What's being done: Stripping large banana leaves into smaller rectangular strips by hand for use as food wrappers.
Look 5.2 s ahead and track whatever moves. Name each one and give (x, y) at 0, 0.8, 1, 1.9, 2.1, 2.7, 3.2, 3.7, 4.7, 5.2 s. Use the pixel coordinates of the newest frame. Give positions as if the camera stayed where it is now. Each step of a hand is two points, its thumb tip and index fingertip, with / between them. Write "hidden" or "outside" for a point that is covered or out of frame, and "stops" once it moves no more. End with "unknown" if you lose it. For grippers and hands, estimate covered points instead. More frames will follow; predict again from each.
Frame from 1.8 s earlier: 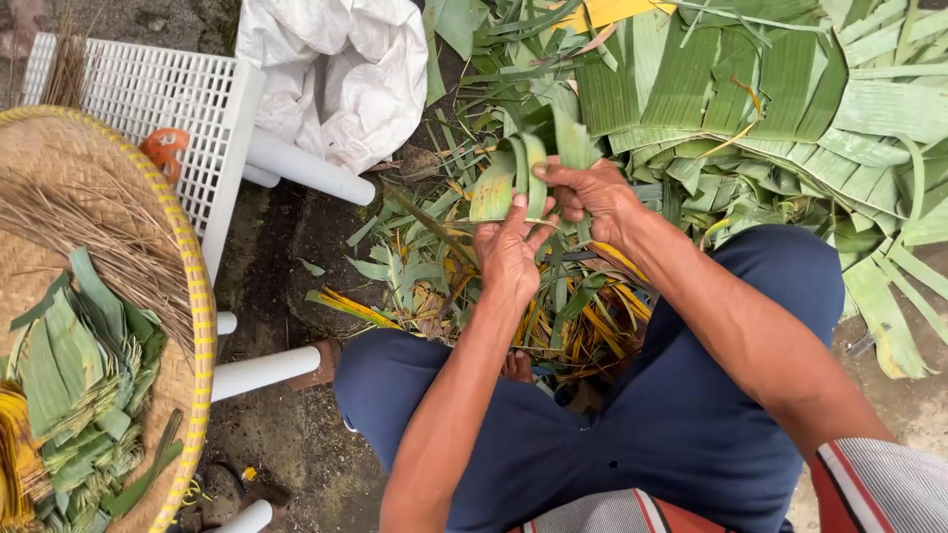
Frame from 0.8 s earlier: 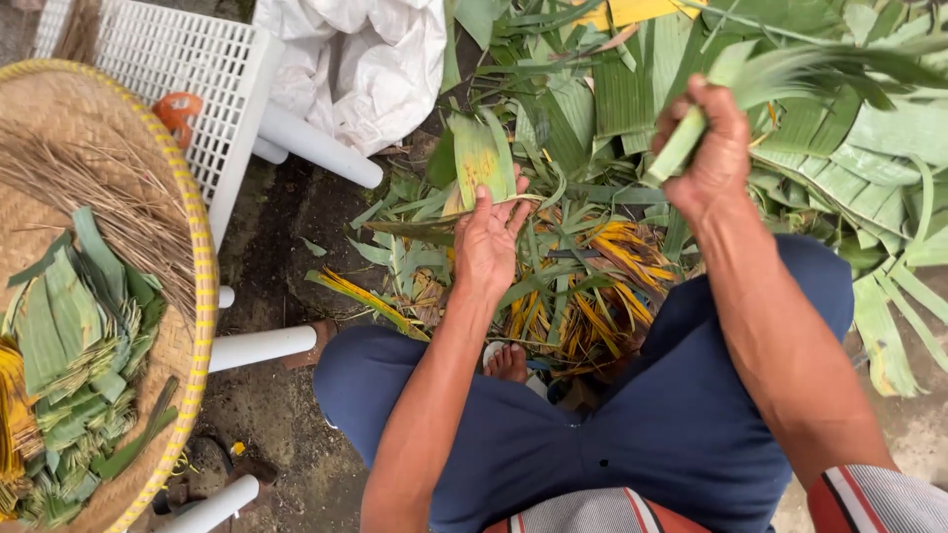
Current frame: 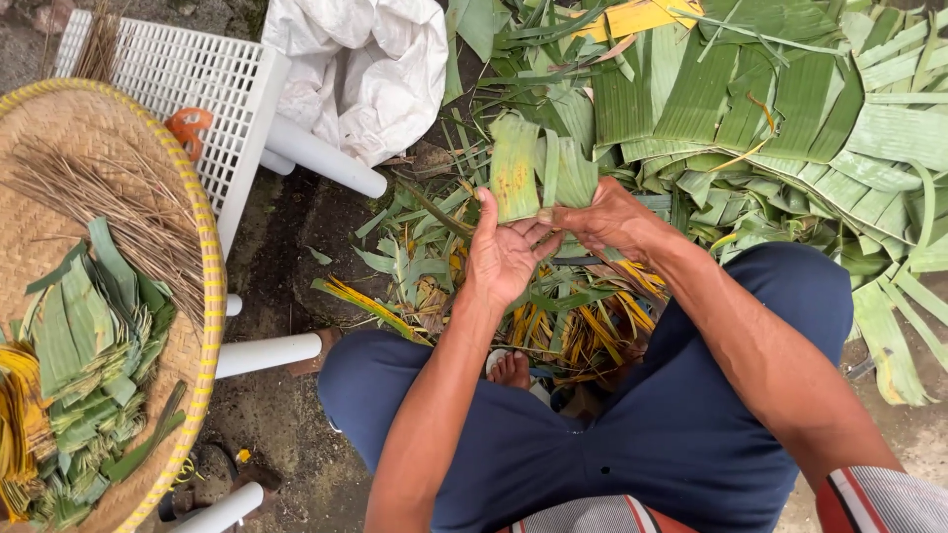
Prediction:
bundle of green banana leaf strips: (572, 170) (623, 142) (560, 157) (584, 129) (613, 120) (595, 132) (591, 129) stops
yellow-green banana leaf section: (512, 173) (496, 154) (481, 156) (507, 166) (523, 166) (512, 166) stops
left hand: (482, 194)/(531, 198) (499, 191)/(508, 193) (482, 189)/(507, 204) (494, 215)/(481, 194) (509, 218)/(496, 198) (499, 204)/(495, 182) (510, 214)/(490, 196) (509, 213)/(491, 197) (497, 203)/(489, 186) (508, 219)/(494, 208)
right hand: (561, 222)/(561, 212) (582, 129)/(566, 155) (513, 164)/(503, 190) (538, 172)/(543, 160) (556, 158)/(563, 149) (549, 169)/(562, 175) (551, 172)/(558, 172) (538, 175)/(544, 174) (536, 178)/(544, 169) (549, 176)/(554, 177)

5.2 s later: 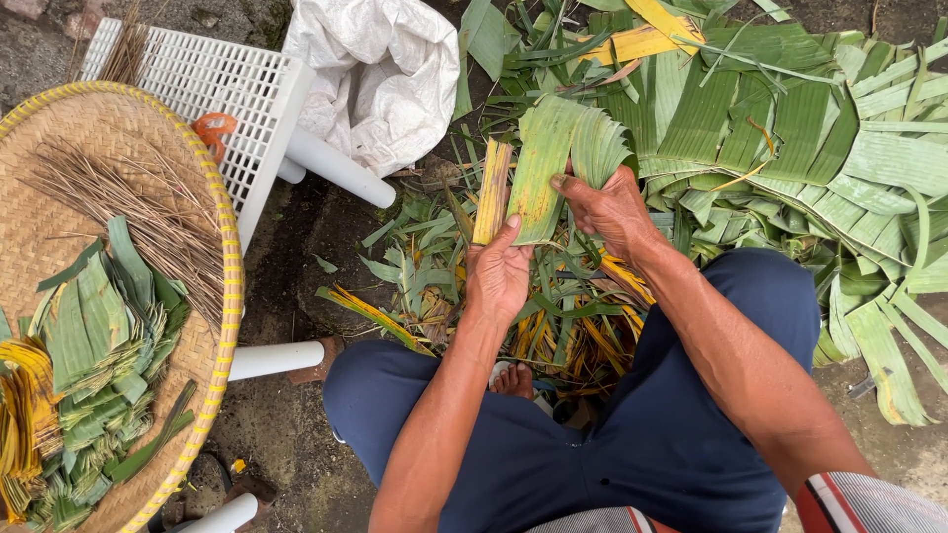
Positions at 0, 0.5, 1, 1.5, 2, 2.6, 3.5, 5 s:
bundle of green banana leaf strips: (598, 148) (607, 140) (590, 153) (599, 148) (600, 146) (614, 138) (593, 156) (586, 182)
left hand: (518, 229)/(504, 219) (519, 221)/(498, 206) (515, 223)/(499, 211) (520, 222)/(501, 209) (525, 228)/(510, 214) (550, 263)/(550, 269) (532, 214)/(534, 208) (540, 204)/(544, 197)
right hand: (562, 188)/(566, 189) (579, 153)/(559, 164) (550, 198)/(558, 193) (551, 191)/(563, 182) (555, 192)/(565, 183) (575, 189)/(580, 185) (562, 207)/(569, 202) (554, 212)/(558, 221)

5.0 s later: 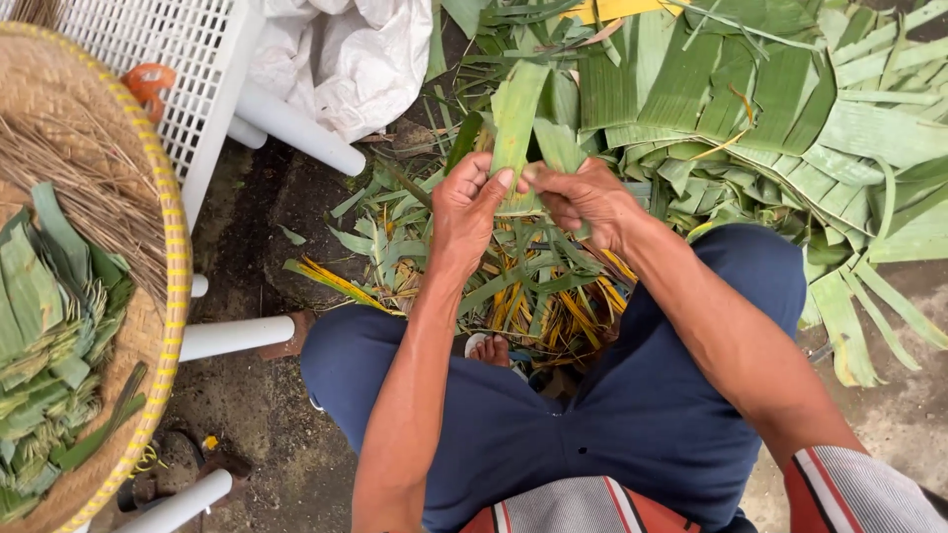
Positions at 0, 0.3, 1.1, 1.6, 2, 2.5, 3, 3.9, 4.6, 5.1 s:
bundle of green banana leaf strips: (561, 148) (605, 116) (576, 126) (653, 86) (732, 76) (583, 135) (563, 128) (564, 133) (609, 120) (646, 98)
yellow-green banana leaf section: (511, 148) (521, 146) (528, 165) (484, 127) (452, 147) (486, 145) (480, 157) (478, 153) (509, 163) (506, 167)
left hand: (512, 171)/(517, 164) (503, 176)/(506, 170) (491, 157)/(529, 168) (485, 156)/(495, 149) (448, 179)/(455, 179) (475, 177)/(481, 163) (481, 183)/(480, 177) (484, 188)/(472, 177) (510, 200)/(493, 194) (507, 204)/(490, 195)
right hand: (527, 181)/(532, 190) (559, 127)/(564, 147) (542, 142)/(553, 151) (629, 87)/(611, 95) (685, 74)/(692, 79) (534, 161)/(536, 161) (529, 179)/(536, 177) (532, 172)/(536, 187) (575, 130)/(568, 126) (603, 117)/(602, 135)

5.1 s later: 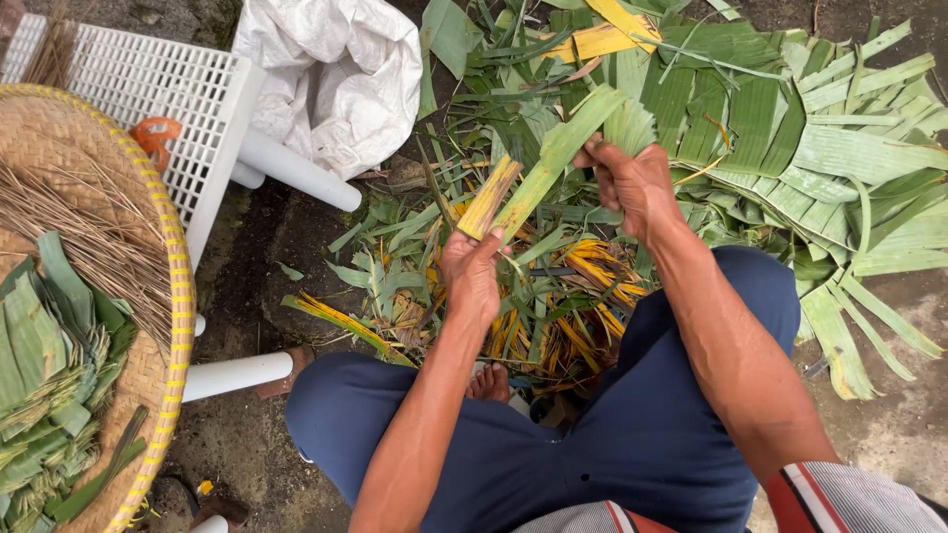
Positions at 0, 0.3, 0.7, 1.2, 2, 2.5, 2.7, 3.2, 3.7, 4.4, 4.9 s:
bundle of green banana leaf strips: (630, 127) (640, 142) (671, 139) (590, 162) (552, 196) (666, 130) (629, 139) (546, 173) (557, 162) (542, 174) (537, 180)
yellow-green banana leaf section: (501, 195) (481, 209) (467, 211) (483, 236) (491, 246) (440, 214) (453, 193) (482, 181) (485, 177) (482, 187) (477, 190)
left hand: (503, 230)/(487, 223) (473, 241)/(460, 216) (456, 243)/(444, 214) (468, 260)/(470, 232) (469, 266)/(470, 235) (426, 244)/(415, 228) (450, 230)/(438, 211) (493, 218)/(477, 203) (481, 216)/(473, 201) (503, 224)/(472, 205) (494, 225)/(470, 215)
right hand: (590, 146)/(591, 163) (606, 169)/(614, 184) (706, 141)/(687, 151) (556, 208)/(546, 201) (551, 238)/(557, 234) (627, 161)/(643, 183) (585, 164)/(568, 184) (512, 217)/(513, 210) (525, 199)/(525, 200) (514, 219)/(514, 218) (516, 230)/(515, 230)

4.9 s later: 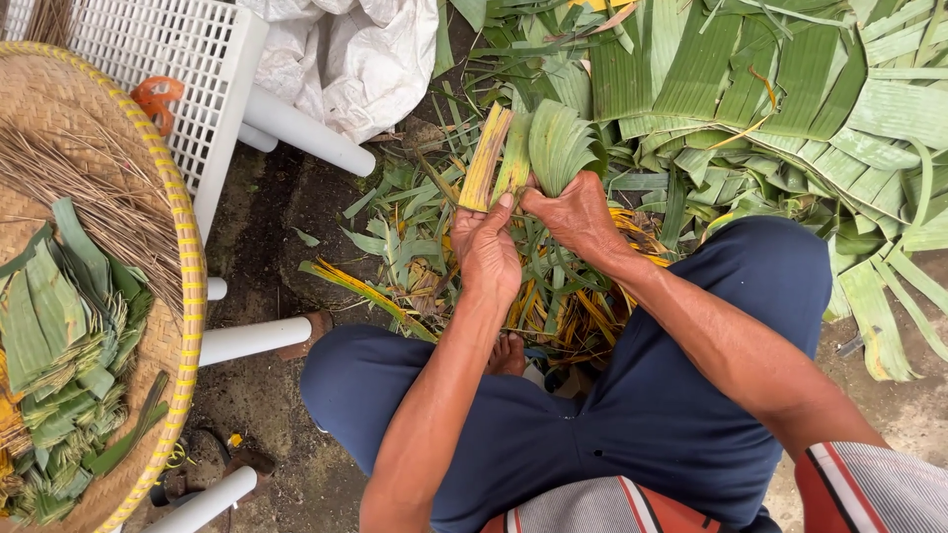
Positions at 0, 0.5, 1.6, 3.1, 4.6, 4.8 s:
bundle of green banana leaf strips: (560, 147) (563, 145) (560, 149) (589, 175) (567, 270) (629, 262)
yellow-green banana leaf section: (495, 158) (496, 157) (498, 168) (492, 178) (500, 257) (497, 237)
left hand: (512, 196)/(487, 185) (514, 193)/(487, 180) (508, 196)/(490, 187) (492, 208)/(475, 195) (503, 281)/(515, 283) (496, 263)/(501, 252)
right hand: (535, 201)/(535, 201) (534, 197)/(536, 197) (529, 194)/(530, 190) (573, 147)/(576, 157) (570, 256)/(562, 268) (601, 252)/(590, 272)

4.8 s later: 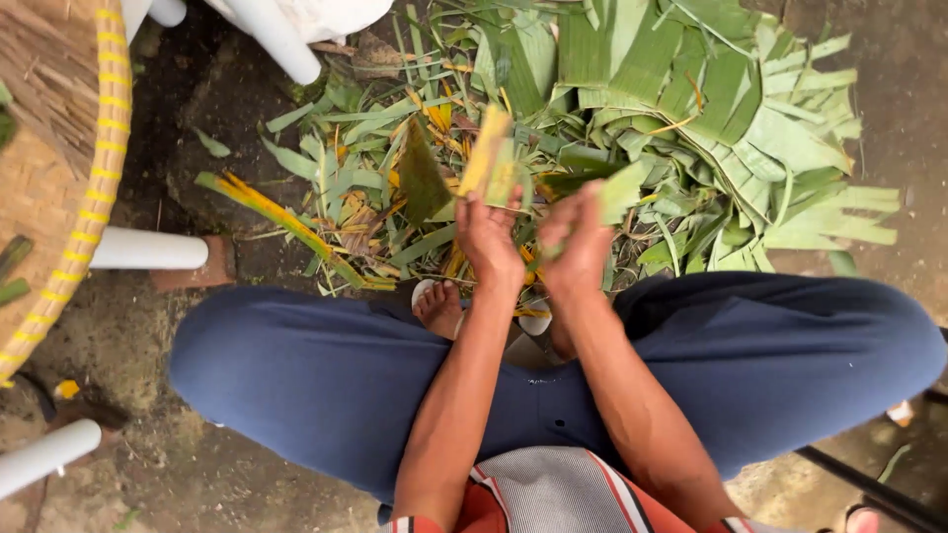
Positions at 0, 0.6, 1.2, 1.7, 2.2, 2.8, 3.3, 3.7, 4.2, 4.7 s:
bundle of green banana leaf strips: (613, 195) (599, 142) (578, 163) (605, 154) (581, 153) (694, 166) (648, 158) (617, 164) (560, 169) (559, 178)
yellow-green banana leaf section: (474, 163) (481, 162) (508, 170) (496, 186) (479, 192) (427, 170) (458, 150) (466, 147) (475, 156) (474, 140)
left hand: (471, 189)/(474, 180) (483, 190)/(492, 195) (490, 189)/(512, 193) (493, 199)/(515, 214) (480, 214)/(490, 223) (447, 208)/(444, 191) (475, 188)/(488, 193) (491, 196)/(504, 200) (491, 198)/(498, 202) (484, 192)/(496, 193)
right hand: (587, 184)/(574, 202) (573, 141)/(559, 147) (542, 169)/(553, 187) (553, 165)/(557, 196) (526, 196)/(538, 204) (701, 146)/(690, 144) (623, 161)/(617, 165) (577, 173)/(572, 170) (524, 207)/(531, 197) (520, 221)/(531, 209)

